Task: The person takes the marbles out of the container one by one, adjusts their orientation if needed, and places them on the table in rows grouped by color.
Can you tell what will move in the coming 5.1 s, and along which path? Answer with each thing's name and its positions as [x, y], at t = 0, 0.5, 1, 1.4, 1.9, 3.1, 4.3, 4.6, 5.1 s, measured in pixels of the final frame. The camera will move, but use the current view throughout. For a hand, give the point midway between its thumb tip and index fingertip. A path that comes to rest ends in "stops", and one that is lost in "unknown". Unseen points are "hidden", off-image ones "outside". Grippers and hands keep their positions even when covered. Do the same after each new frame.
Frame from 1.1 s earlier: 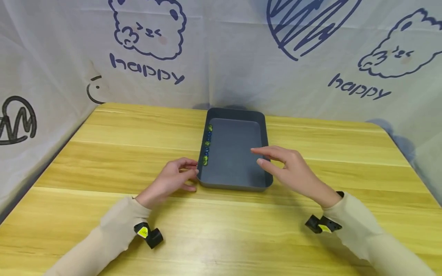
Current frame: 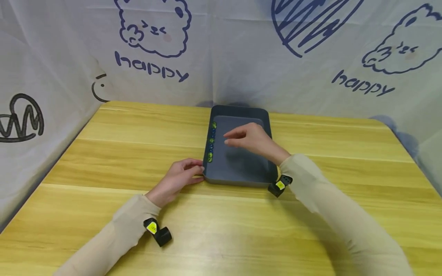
yellow-green glass marble: [210, 159] [210, 159] [210, 159] [210, 161] [211, 160] [213, 145] [214, 184] [211, 195] [208, 200]
right hand: [223, 140] [215, 151] [209, 157] [209, 158] [209, 159] [214, 144] [214, 182] [211, 191] [208, 197]

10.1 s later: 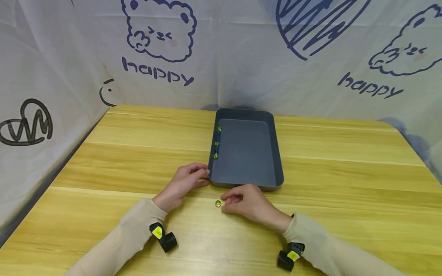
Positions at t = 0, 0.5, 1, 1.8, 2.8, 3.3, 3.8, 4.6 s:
right hand: [220, 202] [228, 197] [234, 125] [219, 124] [220, 125] [218, 127] [218, 128] [220, 124]

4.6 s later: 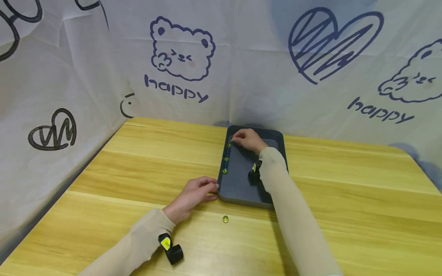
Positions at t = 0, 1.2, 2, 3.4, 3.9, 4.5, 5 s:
yellow-green glass marble: [231, 140] [264, 137] [263, 171] [248, 219] [244, 220] stops
right hand: [231, 138] [262, 137] [260, 171] [246, 214] [242, 215] stops

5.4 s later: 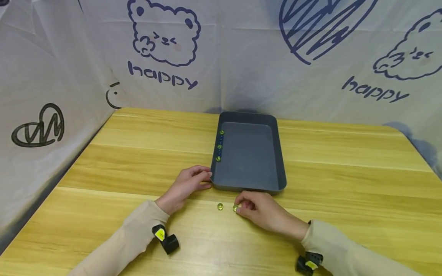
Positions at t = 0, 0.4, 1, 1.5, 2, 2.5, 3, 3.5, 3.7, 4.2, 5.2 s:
right hand: [234, 204] [234, 205] [234, 206] [239, 201] [238, 149] [223, 129] [220, 142] [215, 150] [216, 154] [218, 157] [217, 161]

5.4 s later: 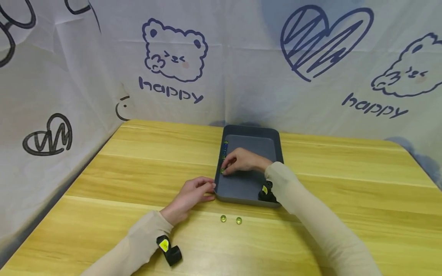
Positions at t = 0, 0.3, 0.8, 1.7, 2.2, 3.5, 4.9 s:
yellow-green glass marble: [223, 171] [226, 165] [235, 143] [265, 152] [269, 159] [263, 201] [259, 218]
right hand: [222, 170] [224, 164] [233, 145] [261, 151] [265, 160] [260, 198] [256, 214]

